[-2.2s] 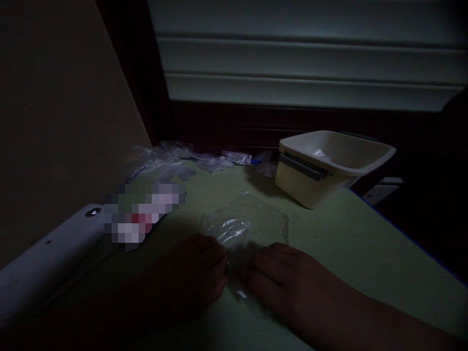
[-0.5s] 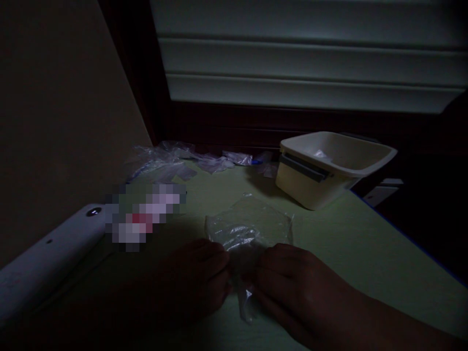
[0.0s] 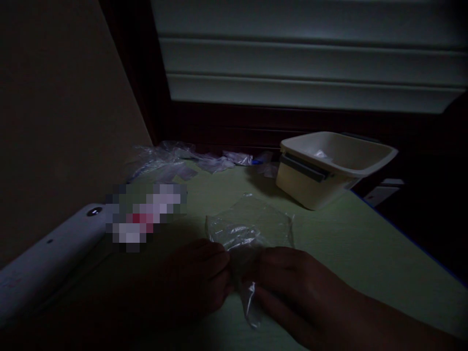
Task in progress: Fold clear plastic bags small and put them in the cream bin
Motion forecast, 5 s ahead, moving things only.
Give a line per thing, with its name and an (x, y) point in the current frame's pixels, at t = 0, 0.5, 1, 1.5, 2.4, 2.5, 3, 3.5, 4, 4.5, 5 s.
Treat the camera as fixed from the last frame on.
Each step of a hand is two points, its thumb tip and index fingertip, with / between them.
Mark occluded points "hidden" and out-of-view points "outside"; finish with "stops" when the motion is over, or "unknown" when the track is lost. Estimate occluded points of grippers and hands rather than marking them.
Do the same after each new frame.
left hand: (234, 278)/(222, 283) (228, 281)/(225, 282) (230, 282)/(223, 285) (234, 282)/(227, 281) (229, 282)/(223, 283) (230, 285)/(225, 281) (234, 298)/(229, 289) (236, 297)/(232, 289) (241, 300)/(234, 289) (245, 302)/(235, 288) (242, 299)/(236, 288)
right hand: (250, 287)/(249, 307) (254, 263)/(250, 280) (250, 288)/(262, 293) (239, 314)/(235, 304) (259, 264)/(256, 282) (261, 254)/(256, 267) (254, 242)/(249, 251) (248, 245)/(241, 248) (254, 244)/(243, 236) (247, 251)/(233, 245) (247, 247)/(237, 250)

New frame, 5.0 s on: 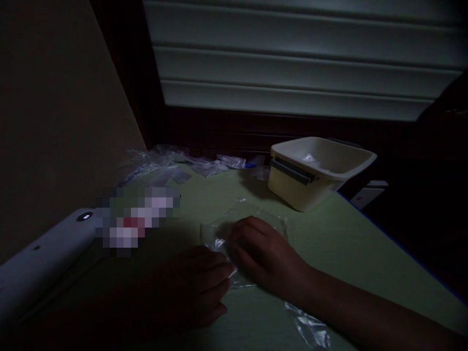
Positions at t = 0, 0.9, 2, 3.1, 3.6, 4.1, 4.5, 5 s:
left hand: (232, 296)/(226, 287) (230, 298)/(225, 288) (214, 279)/(230, 273) (223, 285)/(225, 288) (223, 282)/(226, 284) unknown
right hand: (237, 248)/(228, 250) (249, 271)/(234, 244) (250, 262)/(243, 257) (267, 321)/(229, 300) (257, 324)/(237, 311) (260, 307)/(250, 325) (252, 265)/(248, 282) (251, 260)/(245, 266)

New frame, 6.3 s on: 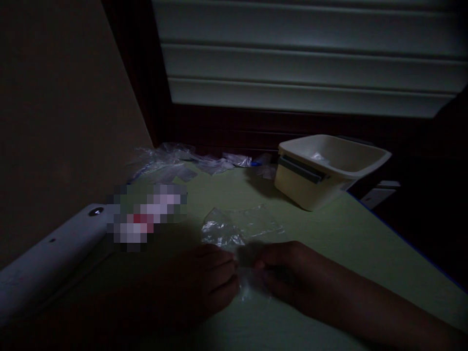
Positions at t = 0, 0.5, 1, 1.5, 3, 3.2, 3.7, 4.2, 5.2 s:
clear plastic bag: (244, 246) (244, 244) (244, 246) (242, 249) (251, 249) (248, 248) (246, 240) (244, 242) (237, 263)
left hand: (234, 286)/(233, 287) (233, 283)/(235, 285) (237, 284)/(242, 283) (239, 291)/(242, 289) (230, 270)/(239, 265) (224, 263)/(232, 250) (225, 272)/(221, 265) (226, 266)/(219, 255) (231, 289)/(217, 268)
right hand: (261, 277)/(253, 289) (262, 267)/(262, 282) (270, 265)/(263, 259) (272, 265)/(267, 269) (262, 309)/(244, 303) (262, 301)/(245, 299) (267, 275)/(262, 282) (256, 282)/(252, 282) (262, 264)/(252, 264)

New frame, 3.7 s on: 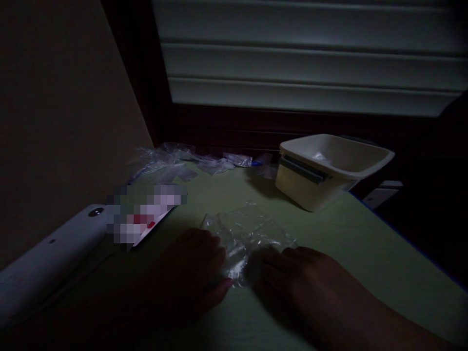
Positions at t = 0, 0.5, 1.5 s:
clear plastic bag: (246, 242) (244, 244) (237, 266)
left hand: (225, 275)/(221, 268) (226, 269)/(218, 257) (231, 293)/(217, 271)
right hand: (267, 278)/(262, 285) (256, 285)/(252, 286) (262, 267)/(252, 266)

